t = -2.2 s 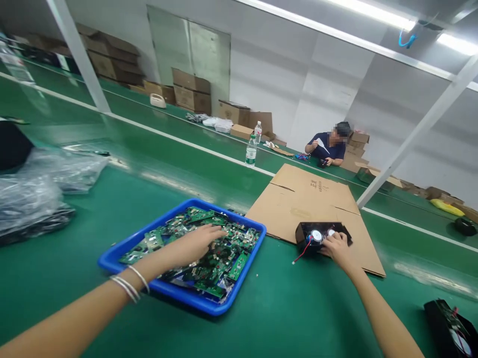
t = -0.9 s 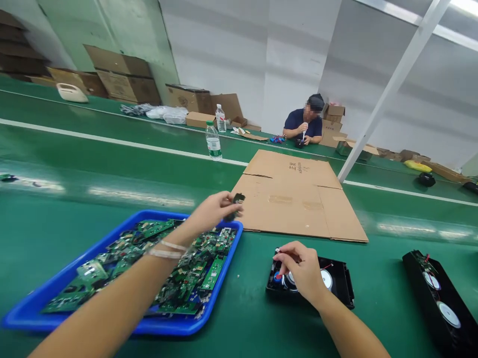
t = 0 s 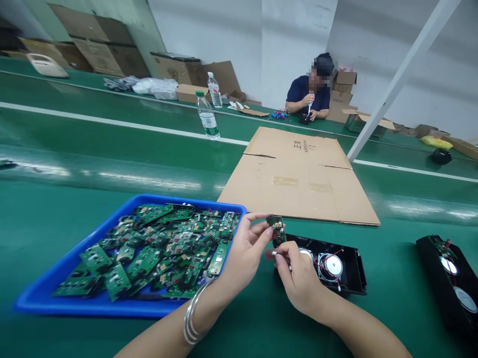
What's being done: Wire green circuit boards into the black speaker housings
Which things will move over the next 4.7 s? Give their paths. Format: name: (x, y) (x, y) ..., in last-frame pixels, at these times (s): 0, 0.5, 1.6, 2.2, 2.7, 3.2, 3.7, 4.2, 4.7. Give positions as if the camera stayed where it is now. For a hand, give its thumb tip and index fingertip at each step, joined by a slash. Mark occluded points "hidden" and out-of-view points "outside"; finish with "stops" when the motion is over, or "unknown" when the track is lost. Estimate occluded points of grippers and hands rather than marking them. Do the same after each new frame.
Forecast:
green circuit board: (277, 232) (281, 229) (287, 234) (290, 235) (288, 236) (288, 237) (288, 238) (288, 253) (311, 258)
left hand: (274, 225)/(265, 216) (282, 238)/(278, 222) (285, 242)/(286, 230) (286, 245)/(285, 233) (286, 248)/(289, 234) (286, 246)/(287, 233) (284, 249)/(288, 236) (288, 257)/(284, 238) (319, 270)/(317, 258)
right hand: (280, 254)/(274, 255) (295, 237)/(288, 236) (297, 241)/(288, 246) (294, 242)/(288, 251) (296, 241)/(291, 253) (297, 242)/(292, 253) (296, 243)/(289, 253) (302, 245)/(301, 250) (330, 270)/(324, 278)

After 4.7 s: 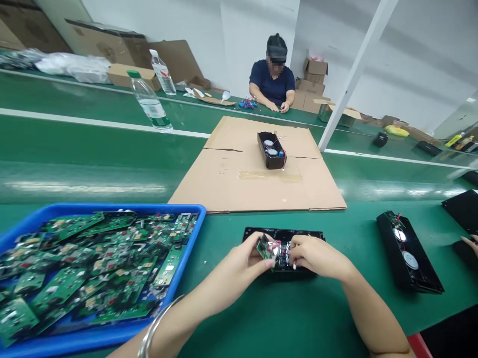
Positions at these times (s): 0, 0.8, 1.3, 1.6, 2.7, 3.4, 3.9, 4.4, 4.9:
left hand: (276, 260)/(277, 248) (270, 248)/(273, 245) (270, 248)/(275, 246) (269, 249)/(275, 247) (265, 246)/(270, 233) (266, 244)/(266, 240) (271, 251)/(278, 247) (269, 253)/(280, 250) (273, 254)/(280, 254)
right hand: (297, 257)/(291, 265) (278, 250)/(277, 256) (279, 252)/(282, 261) (274, 252)/(278, 256) (307, 239)/(307, 246) (280, 259)/(273, 263) (281, 252)/(284, 259) (278, 250)/(282, 252) (275, 250)/(276, 249)

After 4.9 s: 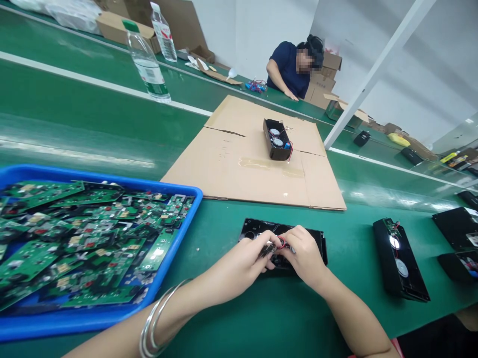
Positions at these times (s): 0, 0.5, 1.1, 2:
black speaker housing: (283, 247) (281, 248) (280, 252) (278, 264)
green circuit board: (269, 249) (266, 243) (257, 243) (256, 266)
left hand: (274, 250)/(280, 251) (275, 246)/(269, 240) (275, 247)/(264, 244) (263, 275)/(259, 264)
right hand: (275, 246)/(275, 245) (292, 274)/(289, 227) (289, 281)/(282, 229) (299, 286)/(318, 250)

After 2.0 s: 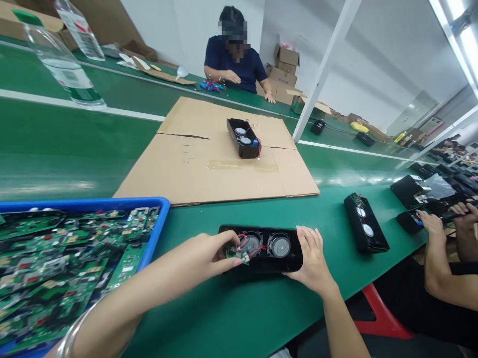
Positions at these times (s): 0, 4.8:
black speaker housing: (261, 250) (344, 223)
right hand: (286, 265)/(296, 229) (283, 254)/(289, 237)

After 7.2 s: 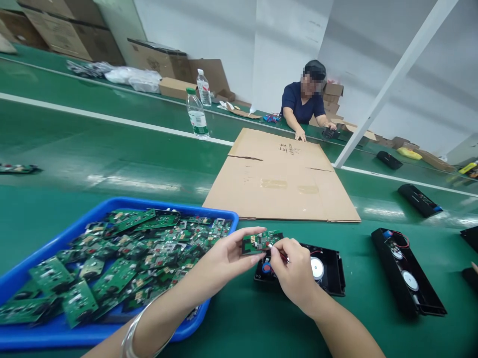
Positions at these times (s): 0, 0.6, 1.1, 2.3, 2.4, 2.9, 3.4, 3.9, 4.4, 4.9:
green circuit board: (262, 242) (265, 243) (265, 245) (291, 291) (292, 260) (289, 250) (291, 253) (293, 259) stops
left hand: (264, 252)/(265, 231) (264, 252)/(270, 235) (264, 254)/(272, 237) (298, 295)/(299, 277) (300, 268)/(299, 257) (291, 251)/(290, 242) (293, 255)/(294, 243) (293, 260)/(298, 251) (296, 259)/(301, 254) (294, 260)/(294, 251)
right hand: (275, 248)/(272, 261) (278, 247)/(274, 262) (276, 248)/(270, 260) (306, 266)/(302, 274) (304, 257)/(303, 258) (299, 256)/(297, 255) (298, 263)/(297, 272) (295, 262)/(296, 269) (293, 258)/(290, 254) (316, 249)/(311, 248)

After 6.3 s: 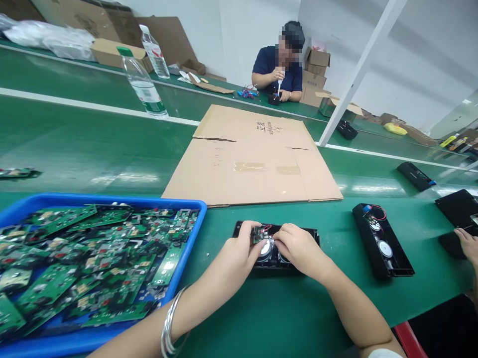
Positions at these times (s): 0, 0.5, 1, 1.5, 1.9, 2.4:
green circuit board: (260, 236) (261, 236) (262, 236) (261, 237) (261, 238) (267, 243)
left hand: (263, 239)/(262, 231) (264, 239)/(264, 231) (264, 240)/(264, 231) (264, 240)/(265, 231) (263, 239)/(265, 232) (266, 245)/(274, 241)

